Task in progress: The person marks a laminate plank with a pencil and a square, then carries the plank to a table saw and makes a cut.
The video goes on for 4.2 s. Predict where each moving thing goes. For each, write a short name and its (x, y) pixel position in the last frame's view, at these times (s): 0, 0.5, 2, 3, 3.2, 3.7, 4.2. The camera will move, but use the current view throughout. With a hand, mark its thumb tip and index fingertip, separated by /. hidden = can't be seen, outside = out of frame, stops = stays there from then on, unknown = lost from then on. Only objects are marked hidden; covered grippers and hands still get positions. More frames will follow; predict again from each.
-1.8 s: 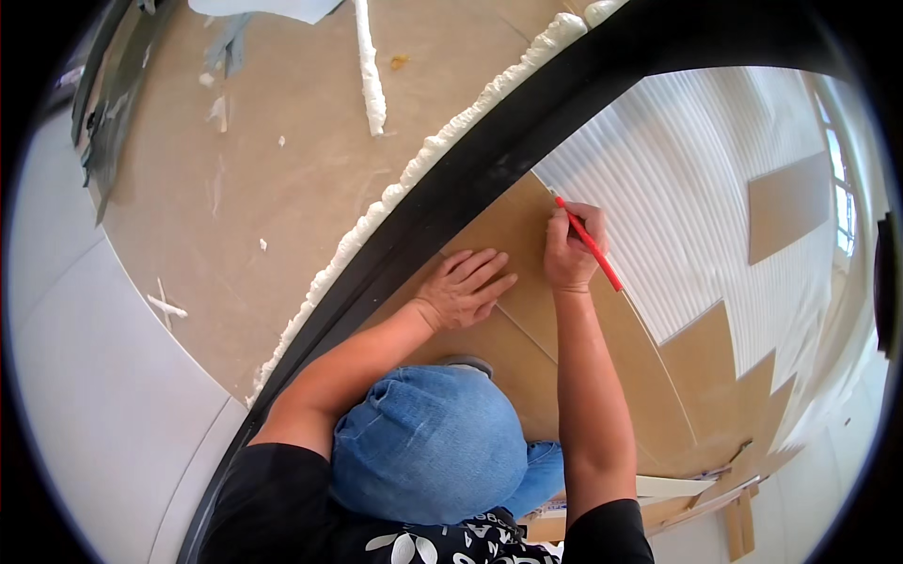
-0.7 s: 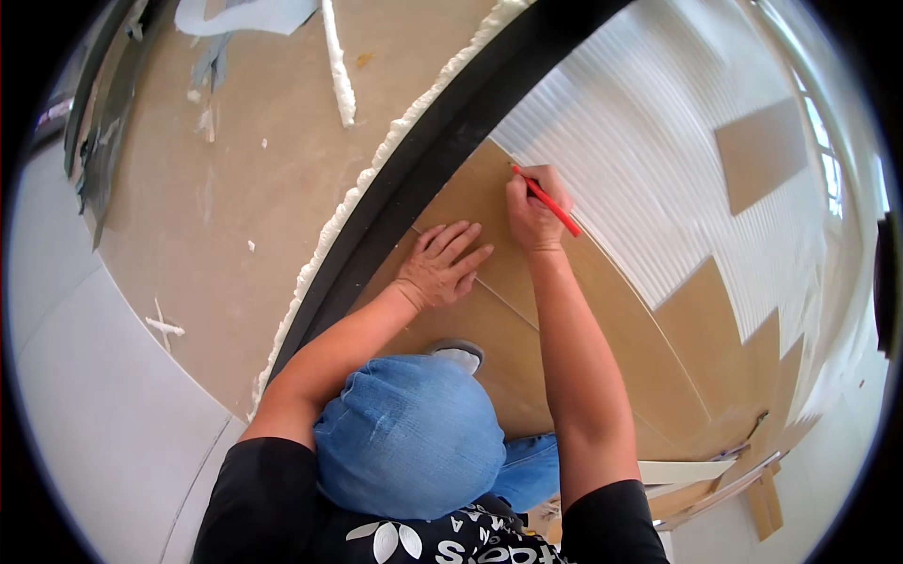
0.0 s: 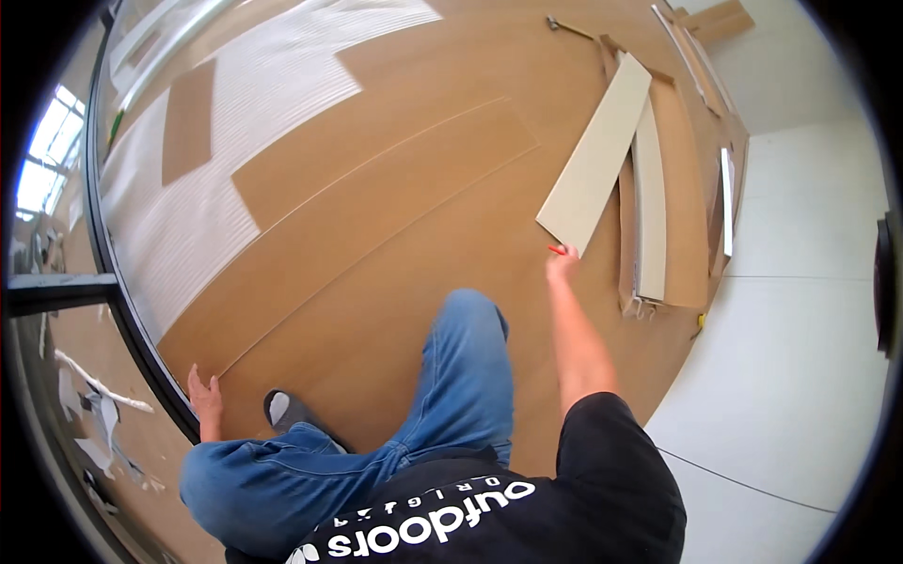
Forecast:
red pencil: (557, 251) (590, 233) (573, 324) (455, 117) (425, 134) (407, 146) (400, 148)
wood-look laminate plank: (598, 158) (611, 149) (561, 190) (286, 216) (276, 212) (286, 232) (275, 231)
left hand: (211, 378)/(196, 364) (269, 374)/(265, 365) (484, 304)/(517, 296) (138, 303)/(145, 313) (144, 308)/(151, 317) (186, 306)/(166, 303) (185, 306)/(163, 298)
right hand: (558, 246)/(566, 244) (584, 233)/(584, 239) (545, 286)/(527, 284) (441, 116)/(439, 123) (412, 140)/(420, 150) (396, 156)/(400, 161) (389, 156)/(404, 165)

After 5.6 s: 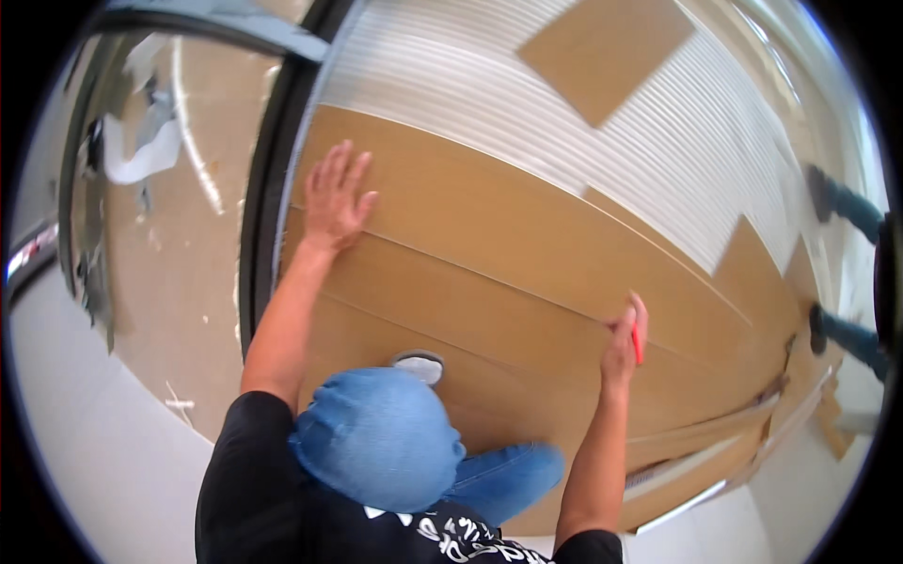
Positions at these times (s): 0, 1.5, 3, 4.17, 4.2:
red pencil: (636, 340) (618, 262) (602, 245) (635, 223) (634, 223)
wood-look laminate plank: (543, 251) (516, 229) (580, 243) (555, 233) (555, 233)
left hand: (373, 193)/(366, 154) (386, 186)/(386, 152) (451, 190)/(458, 158) (432, 194)/(443, 160) (431, 194)/(442, 161)
right hand: (626, 311)/(627, 299) (623, 231)/(635, 217) (611, 218)/(627, 201) (606, 199)/(605, 199) (604, 200)/(605, 200)

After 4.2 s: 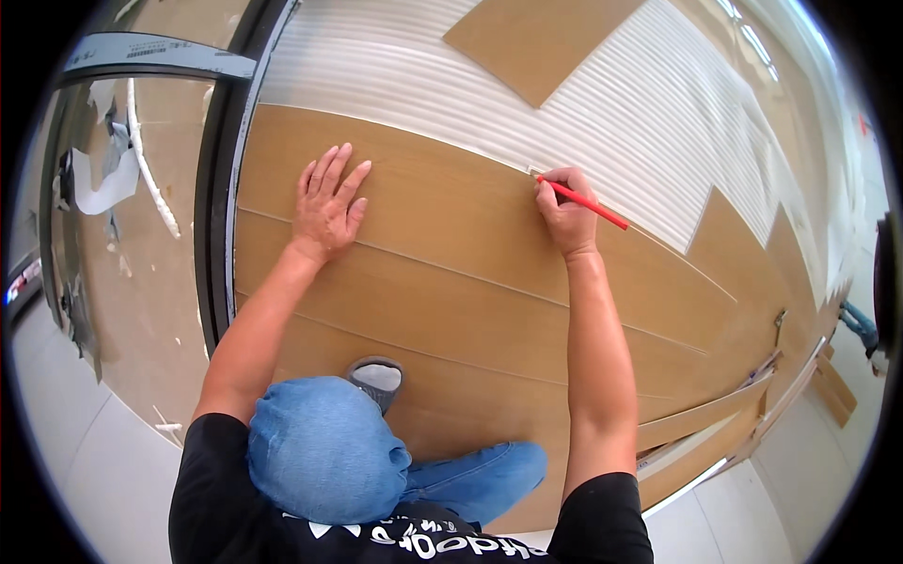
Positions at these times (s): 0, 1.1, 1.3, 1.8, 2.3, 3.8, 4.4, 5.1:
red pencil: (583, 200) (578, 207) (572, 202) (587, 419) (600, 422) (679, 409) (664, 252) (635, 224)
wood-look laminate plank: (701, 415) (701, 415) (701, 415) (701, 415) (677, 397) (615, 309) (527, 149) (520, 135)
left hand: (360, 198)/(367, 162) (361, 199)/(369, 164) (354, 200)/(361, 164) (364, 182)/(374, 150) (328, 357)/(337, 332) (463, 266)/(483, 263) (271, 63)/(272, 79) (305, 101)/(285, 84)
right hand: (546, 180)/(547, 180) (542, 186)/(546, 185) (537, 182)/(540, 181) (604, 403)/(609, 400) (602, 414)/(597, 417) (680, 396)/(672, 378) (646, 246)/(639, 243) (622, 232)/(614, 231)

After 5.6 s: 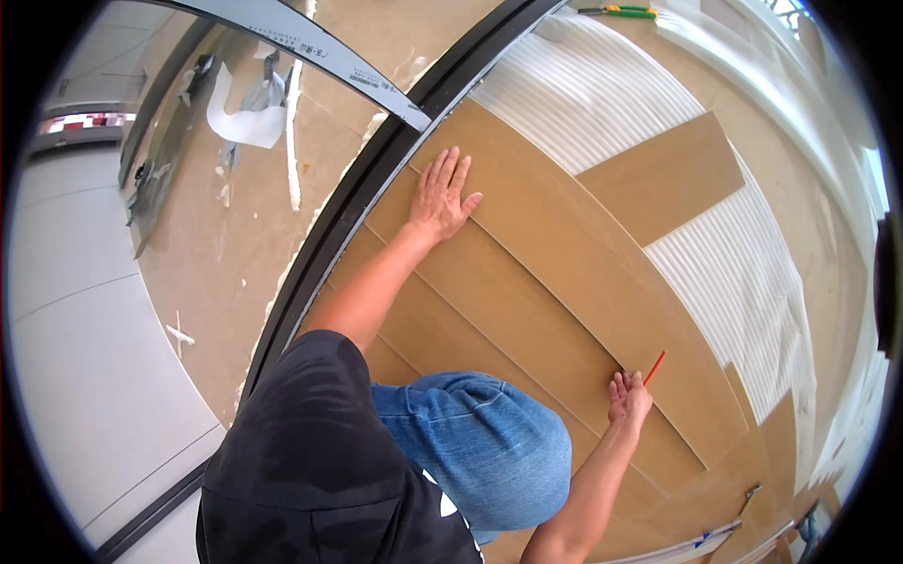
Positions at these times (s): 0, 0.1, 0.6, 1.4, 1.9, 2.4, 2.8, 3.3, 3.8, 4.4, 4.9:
red pencil: (652, 369) (652, 369) (642, 378) (670, 400) (673, 387) (661, 388) (663, 389) (733, 420) (736, 385) stops
wood-look laminate plank: (600, 271) (601, 271) (598, 273) (602, 280) (601, 279) (648, 334) (654, 344) (664, 350) stops
right hand: (640, 371)/(632, 372) (640, 369)/(632, 371) (637, 376)/(630, 382) (676, 392)/(693, 392) (678, 382)/(696, 384) (668, 383)/(688, 385) (668, 382)/(684, 387) (737, 399)/(730, 387) (725, 368)/(728, 366) stops

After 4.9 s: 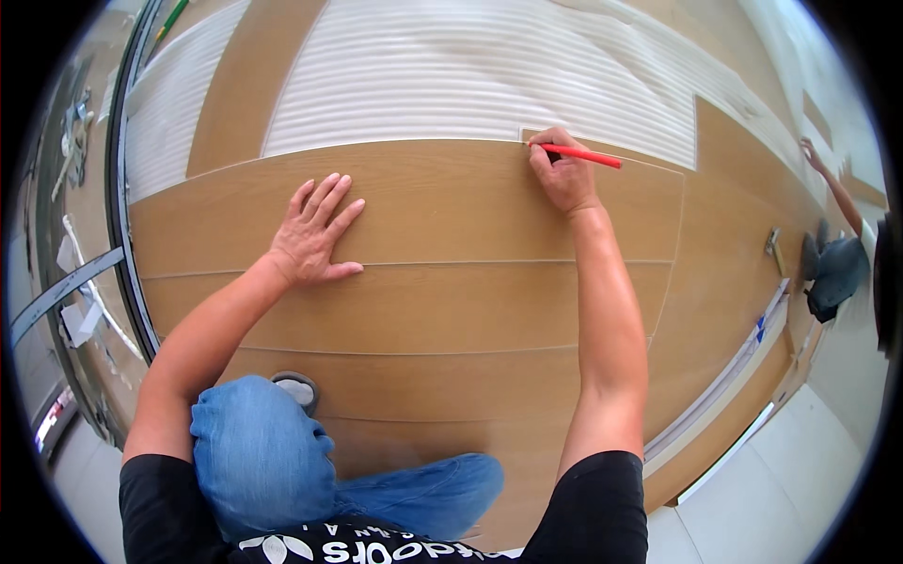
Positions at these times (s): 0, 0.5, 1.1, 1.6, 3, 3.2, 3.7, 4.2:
red pencil: (576, 154) (545, 444) (435, 520) (437, 515) (533, 342) (531, 350) stops
metal try square: hidden (454, 541) (454, 541) (464, 521) (509, 217) (518, 213) stops
right hand: (534, 147)/(535, 144) (552, 417)/(554, 406) (438, 524)/(446, 526) (440, 522)/(444, 523) (539, 322)/(546, 306) (531, 331)/(539, 317) stops

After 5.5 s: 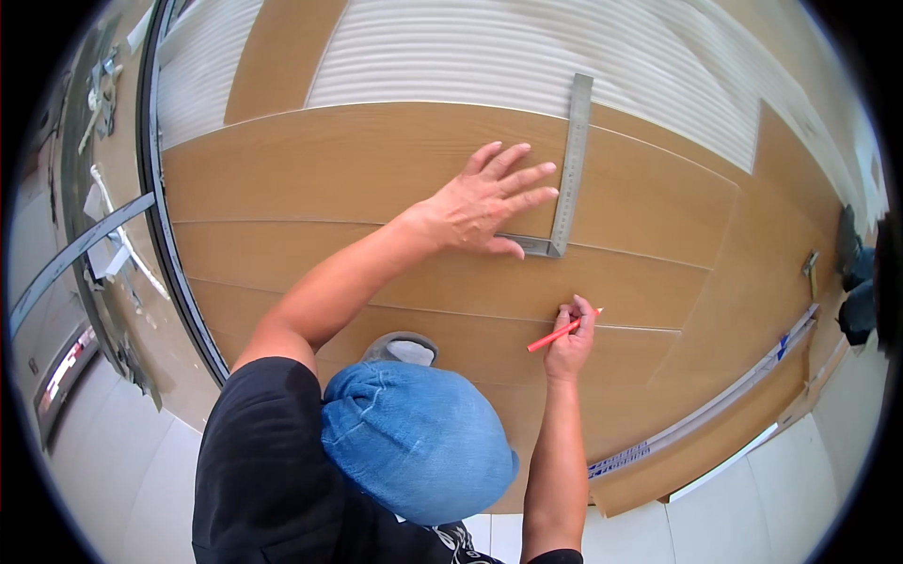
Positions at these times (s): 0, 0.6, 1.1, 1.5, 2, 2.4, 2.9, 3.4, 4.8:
red pencil: (563, 330) (560, 330) (617, 301) (617, 173) (609, 182) (594, 262) (591, 303) (518, 394) (559, 530)
wood-look laminate plank: (473, 158) (473, 158) (473, 158) (473, 158) (473, 158) (473, 158) (473, 158) (503, 168) (564, 478)
metal try square: (571, 179) (561, 174) (569, 176) (570, 176) (568, 179) (560, 181) (551, 184) (522, 348) (467, 531)
left hand: (518, 252)/(551, 191) (523, 259)/(561, 213) (529, 259)/(563, 201) stops
right hand: (564, 310)/(574, 297) (563, 310)/(574, 296) (605, 275)/(607, 252) (608, 158)/(609, 145) (603, 171)/(603, 158) (590, 252)/(587, 239) (580, 293)/(601, 275) (498, 389)/(520, 376) (563, 520)/(564, 517)

